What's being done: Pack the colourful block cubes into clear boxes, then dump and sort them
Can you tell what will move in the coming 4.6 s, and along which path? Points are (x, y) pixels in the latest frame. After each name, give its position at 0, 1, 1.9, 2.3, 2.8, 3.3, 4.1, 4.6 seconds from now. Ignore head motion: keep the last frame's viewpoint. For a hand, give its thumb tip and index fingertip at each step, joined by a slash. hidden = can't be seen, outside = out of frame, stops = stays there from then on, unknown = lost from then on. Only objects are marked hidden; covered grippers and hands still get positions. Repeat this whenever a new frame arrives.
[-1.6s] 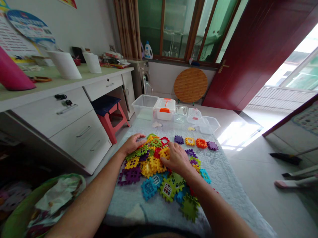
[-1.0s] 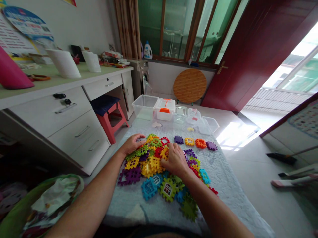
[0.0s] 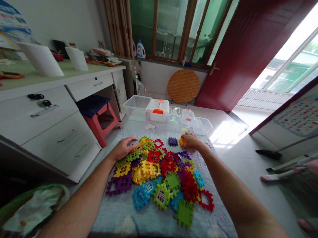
orange solid block tile: hidden hidden (159, 160) (158, 159) (166, 166) (173, 175) stops
left hand: (139, 144)/(138, 141) (149, 142)/(149, 137) (153, 165)/(157, 160) (148, 167)/(156, 150) (158, 171)/(166, 158) (156, 167)/(163, 161) (151, 173)/(158, 164) (153, 175)/(168, 157)
right hand: (184, 147)/(181, 141) (202, 161)/(200, 156) (202, 162)/(198, 159) stops

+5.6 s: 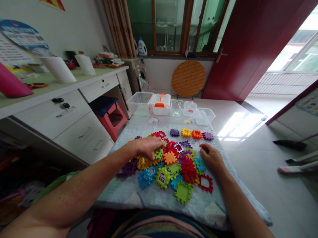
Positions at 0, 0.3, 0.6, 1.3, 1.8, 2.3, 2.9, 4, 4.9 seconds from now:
green window block tile: (159, 153) (153, 142) (156, 127) (163, 129) stops
left hand: (153, 158)/(163, 152) (150, 148)/(156, 140) (154, 132)/(158, 125) (160, 134)/(164, 128) (161, 136)/(165, 129) (161, 133)/(165, 127) (160, 136)/(165, 130) (163, 135)/(165, 130) (162, 135)/(166, 128)

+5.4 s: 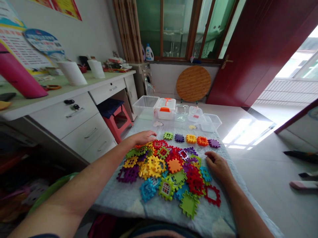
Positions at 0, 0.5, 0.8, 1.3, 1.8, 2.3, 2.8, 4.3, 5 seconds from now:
left hand: (155, 139)/(157, 138) (158, 146)/(159, 147) (156, 144)/(158, 143) (131, 154)/(135, 147) (146, 149)/(149, 144) (153, 143)/(157, 142) (156, 140)/(157, 140) (157, 153)/(154, 149) (155, 154)/(153, 148)

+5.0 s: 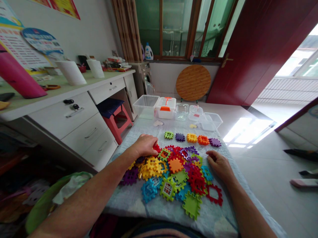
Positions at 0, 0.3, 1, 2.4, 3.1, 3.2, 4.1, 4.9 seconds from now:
red frame block tile: (157, 148) (157, 148) (158, 130) (159, 133) stops
left hand: (156, 153)/(154, 148) (156, 154)/(156, 145) (157, 136)/(160, 131) (155, 138)/(160, 135) (155, 138)/(159, 134) (155, 138)/(159, 134) (138, 143)/(140, 142) (141, 140)/(142, 141)
right hand: (208, 157)/(206, 154) (208, 157)/(206, 154) (208, 157)/(206, 155) (208, 157)/(206, 154) (209, 156)/(206, 154) (209, 156)/(206, 154) (208, 156)/(205, 155) (183, 156)/(183, 147)

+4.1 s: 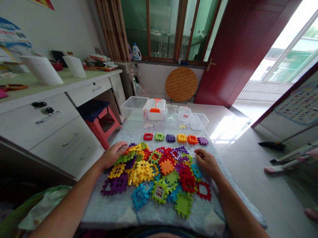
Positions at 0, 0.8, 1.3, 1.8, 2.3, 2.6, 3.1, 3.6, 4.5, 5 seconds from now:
purple frame block tile: (175, 154) (176, 152) (172, 137) (169, 137) (169, 137) stops
right hand: (197, 155)/(194, 154) (174, 156)/(174, 148) (174, 143)/(171, 133) (170, 142)/(166, 133) (172, 142)/(167, 132) (171, 142)/(166, 132) (175, 142)/(172, 130) (175, 157)/(170, 151) (185, 149)/(185, 147) (174, 154)/(170, 151)

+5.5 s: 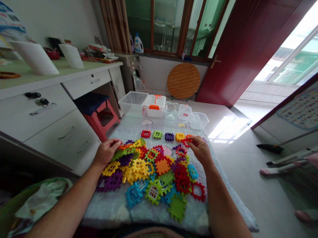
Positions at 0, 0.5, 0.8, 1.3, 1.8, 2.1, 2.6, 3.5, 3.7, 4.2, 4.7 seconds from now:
red frame block tile: (181, 151) (183, 151) (184, 150) (181, 149) (182, 146) (175, 149) (174, 152) (178, 151) (171, 140) (147, 131) (148, 132)
left hand: (122, 142)/(122, 144) (122, 142)/(122, 144) (121, 142)/(122, 144) (122, 143)/(122, 144) (122, 143)/(123, 144) (123, 143)/(123, 142) (164, 149)/(168, 144) (175, 156)/(177, 150) (167, 146)/(170, 139) (143, 136)/(146, 134) (143, 137)/(147, 136)
right hand: (187, 142)/(185, 141) (181, 153)/(182, 148) (180, 153)/(182, 146) (178, 154)/(180, 146) (179, 151)/(181, 142) (173, 154)/(175, 142) (185, 146)/(185, 144) (188, 148)/(187, 150) stops

